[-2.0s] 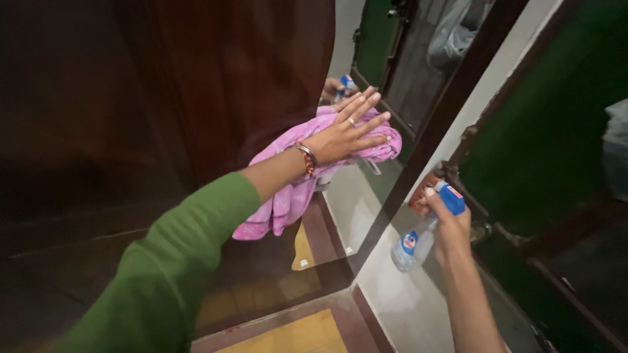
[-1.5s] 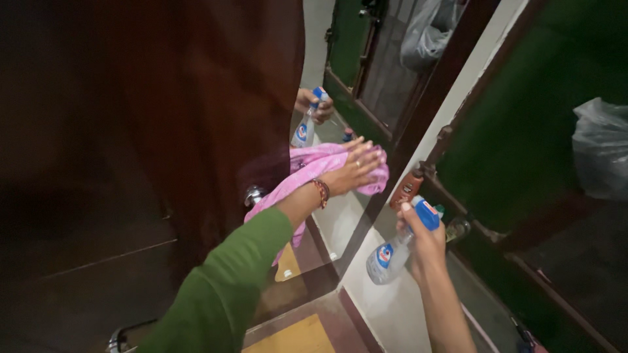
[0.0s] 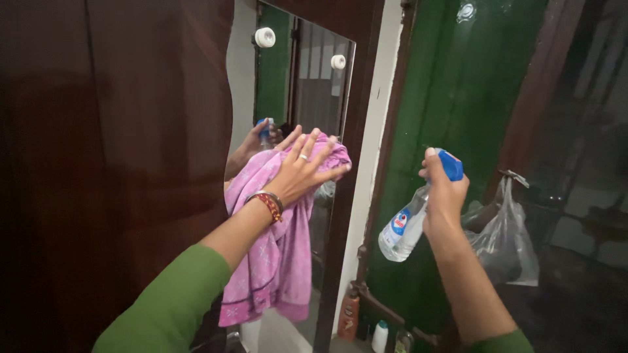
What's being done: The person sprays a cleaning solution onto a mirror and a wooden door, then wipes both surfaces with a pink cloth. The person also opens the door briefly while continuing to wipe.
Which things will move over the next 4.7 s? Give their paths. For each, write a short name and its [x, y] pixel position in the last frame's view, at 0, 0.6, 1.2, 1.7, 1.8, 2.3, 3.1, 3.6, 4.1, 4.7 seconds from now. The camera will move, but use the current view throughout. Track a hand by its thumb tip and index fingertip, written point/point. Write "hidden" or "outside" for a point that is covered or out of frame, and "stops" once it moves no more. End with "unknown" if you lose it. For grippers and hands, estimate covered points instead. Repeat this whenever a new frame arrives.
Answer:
pink cloth: [277, 231] [329, 179] [303, 265] [331, 198] [328, 220] [299, 284] [326, 241] [301, 309] [333, 172] [302, 323]
clear spray bottle with blue nozzle: [410, 220] [422, 223] [413, 263] [419, 265] [416, 265] [416, 268] [419, 278] [429, 307] [429, 269] [428, 315]
left hand: [323, 171]/[344, 163] [365, 118]/[364, 107] [345, 241]/[346, 235] [358, 141]/[361, 131] [357, 168]/[361, 158] [333, 265]/[336, 257] [356, 207]/[359, 194] [338, 280]/[341, 271] [361, 121]/[360, 112] [341, 302]/[342, 296]
right hand: [431, 153]/[431, 155] [430, 162]/[429, 163] [414, 201]/[413, 205] [420, 204]/[420, 206] [418, 205]/[419, 206] [422, 207]/[422, 208] [423, 220]/[424, 221] [426, 246]/[427, 246] [431, 210]/[432, 210] [421, 254]/[422, 255]

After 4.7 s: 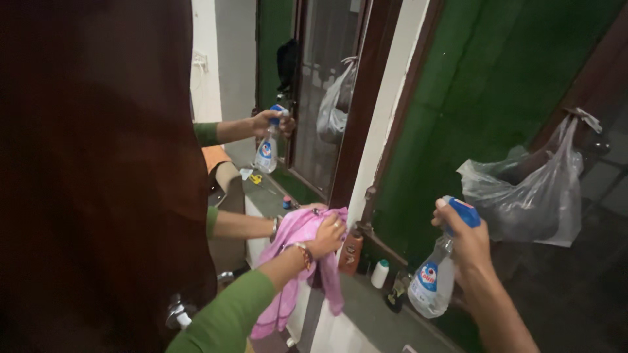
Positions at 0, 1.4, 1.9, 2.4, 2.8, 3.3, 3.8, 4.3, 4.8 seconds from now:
pink cloth: [299, 260] [309, 224] [327, 179] [297, 251] [317, 179] [304, 256] [299, 290] [304, 310] [295, 335]
clear spray bottle with blue nozzle: [438, 272] [445, 272] [420, 250] [419, 262] [402, 265] [388, 299] [353, 315] [324, 338] outside
left hand: [342, 243]/[343, 236] [339, 193]/[342, 184] [365, 131]/[366, 113] [334, 225]/[336, 221] [353, 133]/[352, 121] [341, 240]/[339, 231] [331, 274]/[330, 263] [337, 291]/[336, 279] [317, 319]/[317, 312]
right hand: [440, 204]/[441, 205] [450, 199]/[453, 198] [425, 179]/[423, 183] [422, 194]/[421, 201] [409, 196]/[406, 202] [390, 237]/[391, 241] [355, 267]/[355, 269] [330, 300]/[329, 301] [323, 346]/[323, 346]

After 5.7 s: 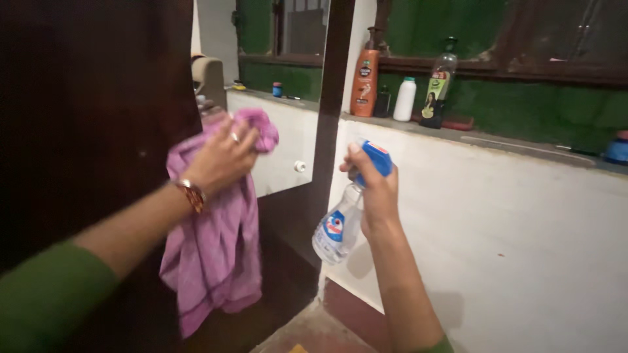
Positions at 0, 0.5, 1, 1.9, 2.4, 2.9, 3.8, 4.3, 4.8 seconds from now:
pink cloth: [216, 216] [236, 178] [244, 259] [190, 155] [273, 201] [229, 245] [297, 212] [220, 266] [212, 258]
clear spray bottle with blue nozzle: [343, 218] [330, 221] [333, 225] [328, 220] [330, 214] [333, 226] [344, 233] [335, 246] [275, 259]
left hand: [243, 155]/[244, 150] [273, 116]/[266, 114] [264, 237]/[265, 229] [221, 76]/[223, 63] [304, 151]/[302, 152] [252, 208]/[253, 198] [316, 193]/[315, 182] [234, 227]/[236, 219] [221, 209]/[232, 187]
right hand: [355, 150]/[350, 158] [347, 158]/[344, 165] [344, 159]/[340, 168] [352, 160]/[350, 166] [360, 164]/[359, 165] [351, 165]/[348, 170] [362, 188]/[360, 187] [338, 194]/[334, 191] [285, 224]/[282, 213]

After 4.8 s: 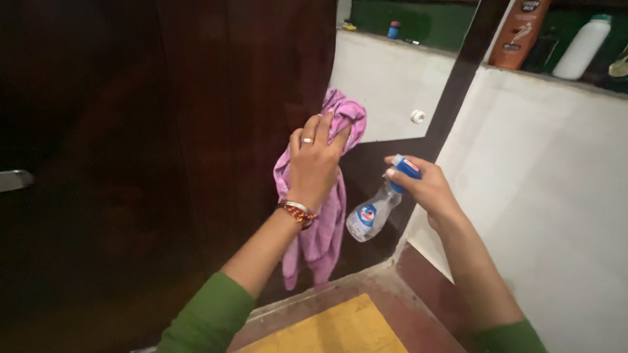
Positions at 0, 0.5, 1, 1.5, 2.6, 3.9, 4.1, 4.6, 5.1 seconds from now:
pink cloth: [316, 191] [335, 246] [373, 252] [365, 220] [362, 127] [328, 192] [322, 173] [384, 132] [378, 186]
clear spray bottle with blue nozzle: [376, 208] [396, 252] [412, 302] [398, 307] stops
left hand: [332, 145]/[347, 124] [353, 203]/[367, 159] [378, 228]/[376, 209] [384, 175]/[367, 157] [305, 134]/[307, 115] [299, 135]/[303, 117] [301, 135]/[305, 116] [308, 155]/[312, 135] [315, 141]/[311, 107]
right hand: [391, 175]/[389, 164] [409, 225]/[411, 219] [418, 287]/[419, 279] [367, 207]/[385, 159] [356, 133]/[351, 112] [328, 165]/[341, 150] [339, 137]/[366, 125] [373, 134]/[380, 127] [377, 158]/[411, 146]

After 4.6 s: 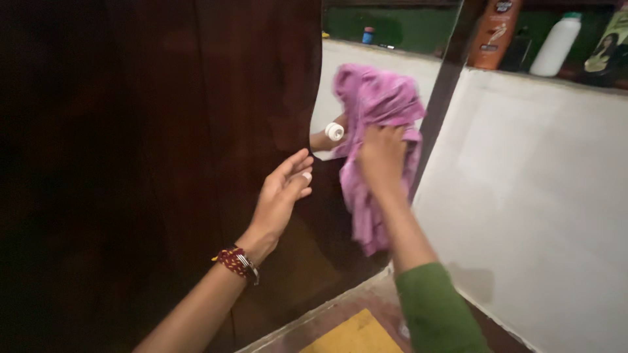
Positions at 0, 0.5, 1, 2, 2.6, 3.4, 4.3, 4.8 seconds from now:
pink cloth: [378, 142] [376, 198] [344, 185] [335, 208] [336, 193] [349, 218] [393, 191] [371, 196]
left hand: [305, 175]/[305, 152] [312, 160]/[305, 123] [309, 148]/[300, 107] [296, 155]/[293, 115] [299, 158]/[294, 117] [305, 154]/[302, 118] [312, 163]/[305, 121] [307, 160]/[301, 118]
right hand: [367, 145]/[373, 137] [372, 169]/[406, 154] [341, 176]/[339, 145] [344, 174]/[354, 175] [320, 183]/[328, 163] [344, 185]/[351, 165] [401, 151]/[417, 129] [361, 163]/[364, 128]

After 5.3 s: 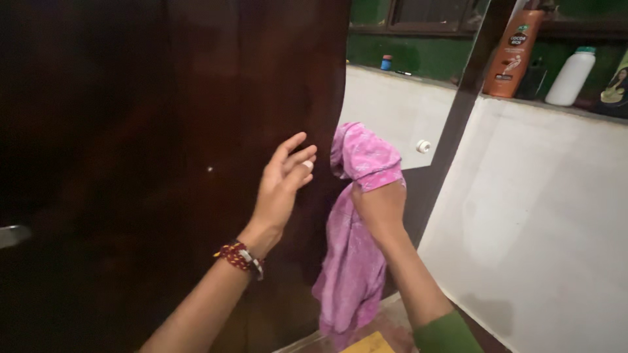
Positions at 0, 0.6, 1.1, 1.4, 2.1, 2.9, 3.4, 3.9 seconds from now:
pink cloth: [358, 221] [352, 211] [375, 202] [383, 194] [381, 188] [388, 248] [379, 209] [375, 183]
left hand: [306, 162]/[302, 136] [275, 161]/[275, 133] [295, 175]/[299, 148] [309, 175]/[311, 149] [317, 172]/[320, 152] [357, 188]/[360, 171] [350, 180]/[356, 162] [318, 184]/[324, 170]
right hand: [358, 175]/[359, 159] [359, 160]/[364, 140] [381, 170]/[389, 156] [371, 176]/[381, 158] [382, 170]/[385, 150] [396, 178]/[407, 152] [390, 175]/[419, 142] [343, 152]/[356, 114]

